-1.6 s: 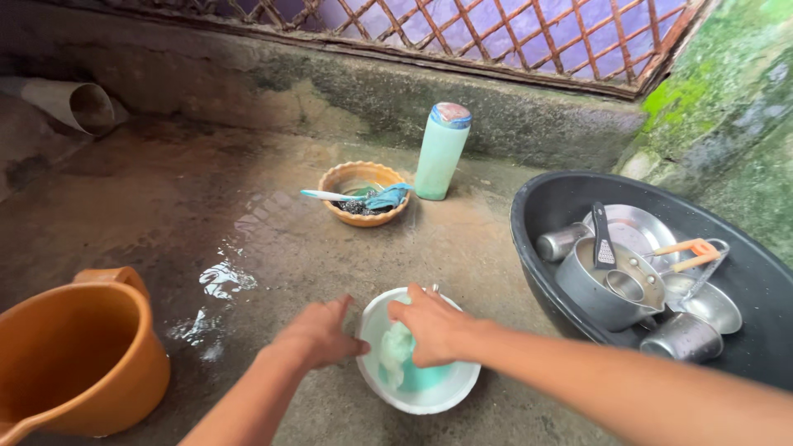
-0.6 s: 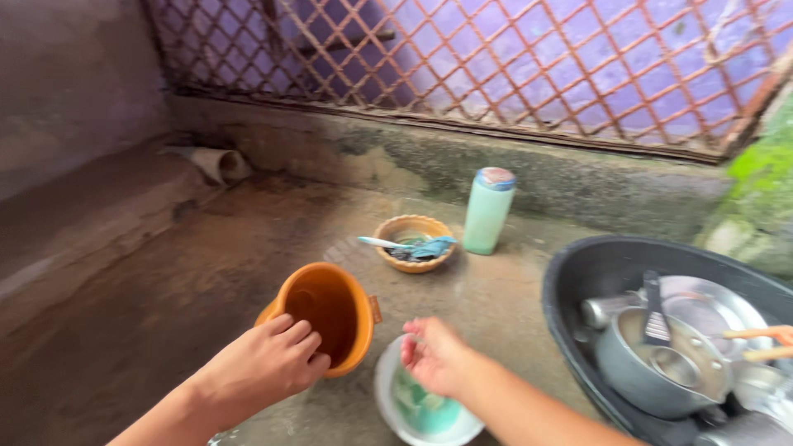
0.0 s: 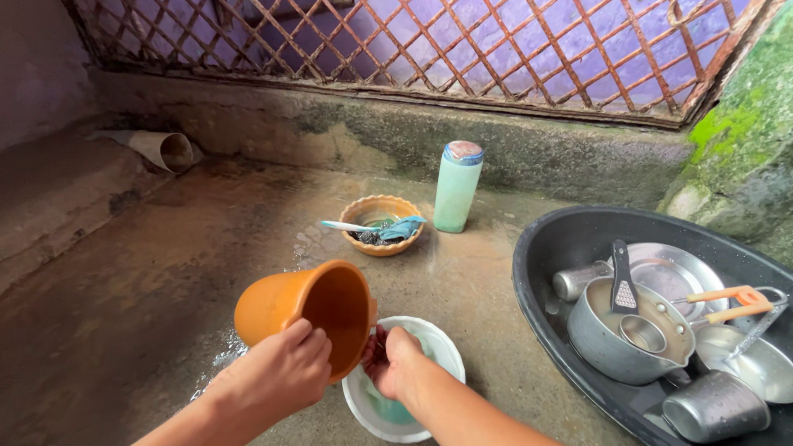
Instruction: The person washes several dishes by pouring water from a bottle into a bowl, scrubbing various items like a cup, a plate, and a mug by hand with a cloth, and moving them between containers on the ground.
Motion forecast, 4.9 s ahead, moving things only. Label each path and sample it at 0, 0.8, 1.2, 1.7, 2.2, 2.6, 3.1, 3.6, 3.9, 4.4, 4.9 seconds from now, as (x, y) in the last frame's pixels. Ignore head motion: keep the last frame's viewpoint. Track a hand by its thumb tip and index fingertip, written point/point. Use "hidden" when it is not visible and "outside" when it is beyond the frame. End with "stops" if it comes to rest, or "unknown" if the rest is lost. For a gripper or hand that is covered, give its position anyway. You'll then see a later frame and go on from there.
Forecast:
orange plastic mug: (307, 316) (323, 296) (247, 315) (237, 316) (204, 328) (204, 336) (204, 336) (203, 331) (183, 353) (211, 348) (211, 348)
pale green dishcloth: (368, 386) (368, 386) (381, 400) (394, 396) (391, 405) (403, 398) (421, 378) (414, 381) (415, 367) (394, 364) (394, 364)
white plastic bowl: (404, 379) (404, 379) (404, 379) (404, 379) (404, 379) (404, 386) (433, 378) (430, 368) stops
left hand: (289, 370)/(293, 357) (316, 355)/(317, 343) (260, 341)/(271, 323) (281, 353)/(300, 286) (227, 365)/(247, 299) (347, 387)/(338, 359) (376, 392)/(369, 353) (240, 361)/(242, 309) (239, 363)/(238, 336) (549, 369)/(531, 316) (602, 388)/(594, 328)
right hand: (387, 335)/(378, 330) (370, 321)/(361, 318) (411, 398)/(384, 381) (409, 403)/(377, 398) (396, 405)/(374, 386) (378, 387)/(398, 370) (416, 415)/(402, 372) (414, 410)/(411, 375) (414, 385)/(408, 357) (639, 361)/(609, 330) (688, 384)/(652, 371)

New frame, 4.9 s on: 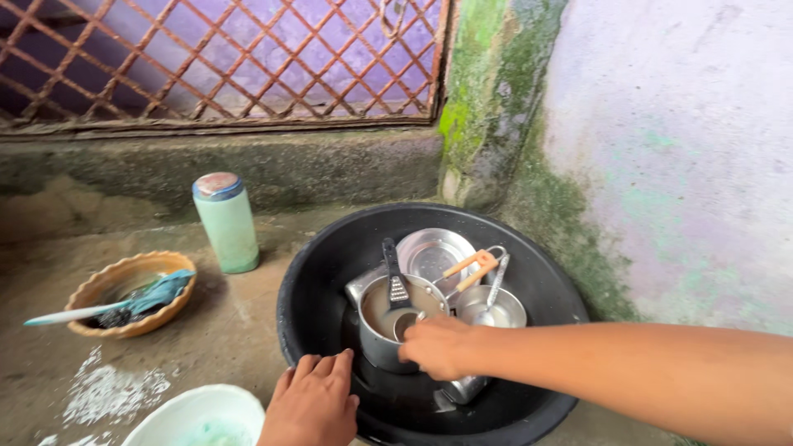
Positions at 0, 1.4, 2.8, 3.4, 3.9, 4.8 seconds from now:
pale green dishcloth: (217, 435) (217, 435) (210, 418) (217, 399) (260, 414) (161, 436)
small steel cup: (408, 326) (381, 286) outside outside outside outside
left hand: (353, 403)/(345, 344) (307, 349)/(312, 337) outside outside/(112, 441) outside outside
right hand: (430, 361)/(407, 359) (377, 258)/(378, 272) outside (139, 395)/(122, 433) (154, 385)/outside outside

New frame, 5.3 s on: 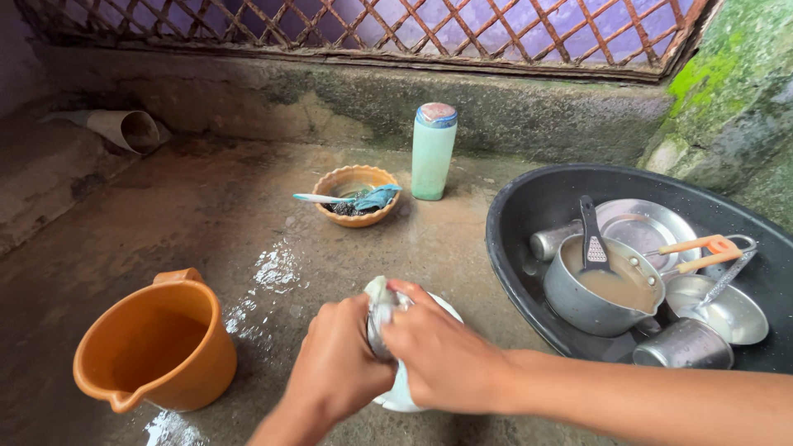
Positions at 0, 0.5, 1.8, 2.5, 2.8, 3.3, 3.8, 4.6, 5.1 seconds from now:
pale green dishcloth: (382, 301) (392, 304) hidden (406, 297) (403, 264) (372, 274) (407, 267) (423, 271) (378, 290)
small steel cup: (378, 331) (378, 318) (363, 357) (327, 303) (403, 300) (380, 314) (362, 265) (378, 286) (353, 318)
left hand: (385, 361)/(381, 329) (380, 338)/(379, 292) (354, 381)/(368, 347) (353, 327)/(336, 257) (397, 322)/(388, 292) (371, 341)/(389, 311) (383, 273)/(376, 249) (391, 296)/(382, 293) (366, 320)/(375, 321)
right hand: (410, 364)/(394, 349) (381, 309)/(367, 292) (407, 404)/(379, 386) (412, 256)/(397, 287) (396, 236)/(393, 253) (355, 255)/(329, 258) (423, 264)/(403, 261) (408, 266)/(398, 258) (379, 306)/(372, 288)

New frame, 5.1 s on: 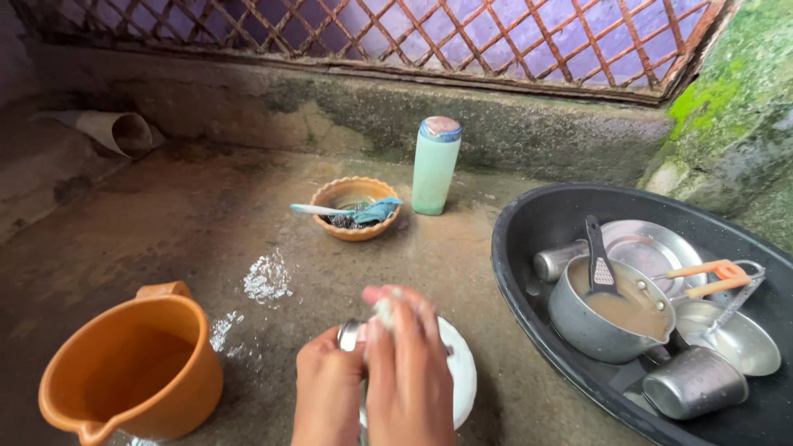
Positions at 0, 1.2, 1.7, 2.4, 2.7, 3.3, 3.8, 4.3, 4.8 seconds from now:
pale green dishcloth: (385, 310) (337, 342) (340, 372) (345, 417) (347, 439) (364, 359) (394, 362) (342, 319) (325, 366)
small steel cup: (353, 336) (324, 333) (353, 414) (342, 424) (348, 412) (357, 392) (373, 398) (339, 368) (325, 371)
left hand: (367, 338)/(376, 340) (369, 340)/(336, 284) outside/(360, 410) outside/(352, 386) (321, 383)/(336, 345) (372, 396)/(363, 363) (394, 439)/(398, 402) (365, 380)/(361, 342) (346, 394)/(350, 338)
right hand: (385, 326)/(376, 306) (331, 328)/(329, 289) outside/(388, 435) outside (334, 391)/(322, 383) (357, 320)/(355, 330) (341, 327)/(324, 320) (364, 284)/(364, 316) (366, 307)/(358, 331)

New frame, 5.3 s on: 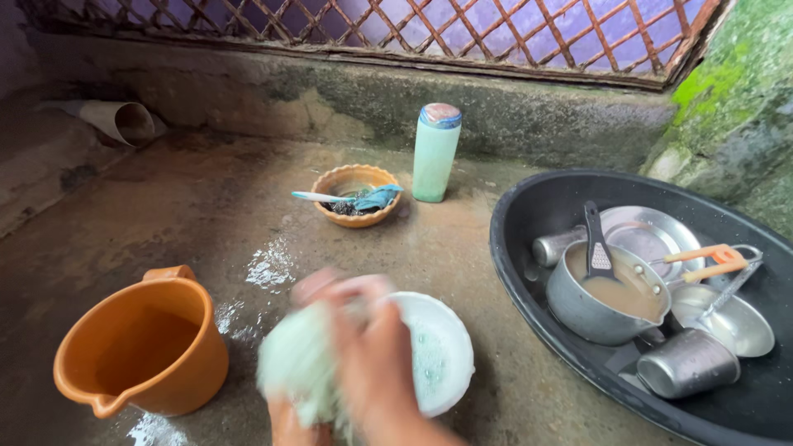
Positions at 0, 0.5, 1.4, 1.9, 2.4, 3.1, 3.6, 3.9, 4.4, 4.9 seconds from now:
pale green dishcloth: (301, 357) (393, 292) (341, 275) (319, 348) (353, 404) (339, 360) hidden hidden hidden (384, 331)
small steel cup: (321, 353) (312, 356) (330, 349) (337, 351) (345, 352) (318, 349) (351, 325) (366, 346) (364, 346) (348, 325)
left hand: (316, 337)/(327, 323) (270, 350)/(284, 337) (350, 349)/(352, 323) (323, 375)/(323, 333) (344, 388)/(345, 345) (356, 414)/(359, 376) (336, 367)/(341, 329) (357, 371)/(371, 325) (339, 357)/(345, 317) (348, 299)/(330, 291)
right hand: (329, 288)/(336, 299) (395, 268)/(391, 264) (342, 278)/(328, 246) (341, 373)/(329, 315) (371, 412)/(364, 407) (413, 387)/(332, 381) (391, 373)/(359, 356) (404, 412)/(363, 392) (386, 404)/(342, 357) (381, 294)/(370, 302)

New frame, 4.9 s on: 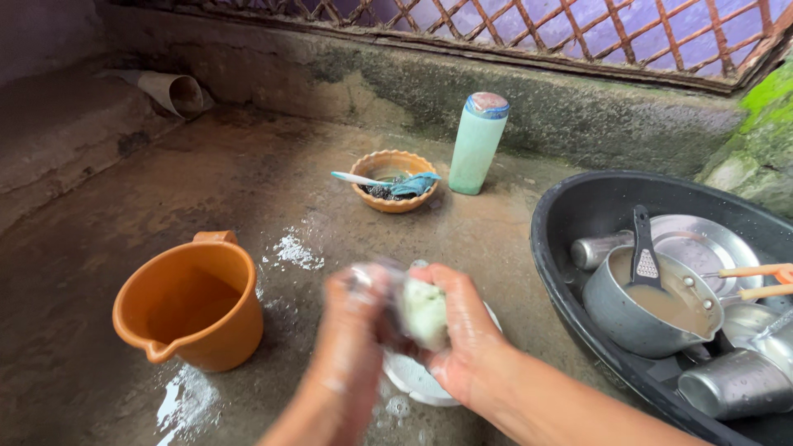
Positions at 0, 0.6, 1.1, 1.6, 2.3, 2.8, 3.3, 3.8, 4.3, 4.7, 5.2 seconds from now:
orange plastic mug: (190, 305) (190, 305) (190, 305) (190, 305) (190, 305) (190, 305) (190, 305) (181, 301) (251, 249) (340, 179) (354, 180)
pale green dishcloth: (423, 311) (425, 282) (385, 271) (433, 263) hidden hidden (427, 344) hidden hidden hidden hidden
small steel cup: (388, 301) (398, 316) (400, 303) (403, 289) (376, 342) (381, 344) (323, 369) (334, 393) hidden hidden hidden
left hand: (393, 274)/(373, 266) (398, 353)/(394, 297) (401, 297)/(402, 273) (426, 290)/(398, 265) (380, 381)/(395, 336) (359, 336)/(363, 313) (366, 393)/(332, 337) (327, 378)/(280, 351) (245, 283)/(246, 296) (359, 233)/(353, 214) (556, 263)/(537, 212)
right hand: (422, 274)/(410, 282) (395, 247)/(374, 256) (397, 253)/(394, 239) (437, 274)/(402, 286) (434, 415)/(387, 380) (411, 400)/(365, 337) (457, 372)/(442, 345) (250, 283)/(282, 274) (289, 263)/(304, 260) (362, 197)/(360, 200) (587, 265)/(573, 236)

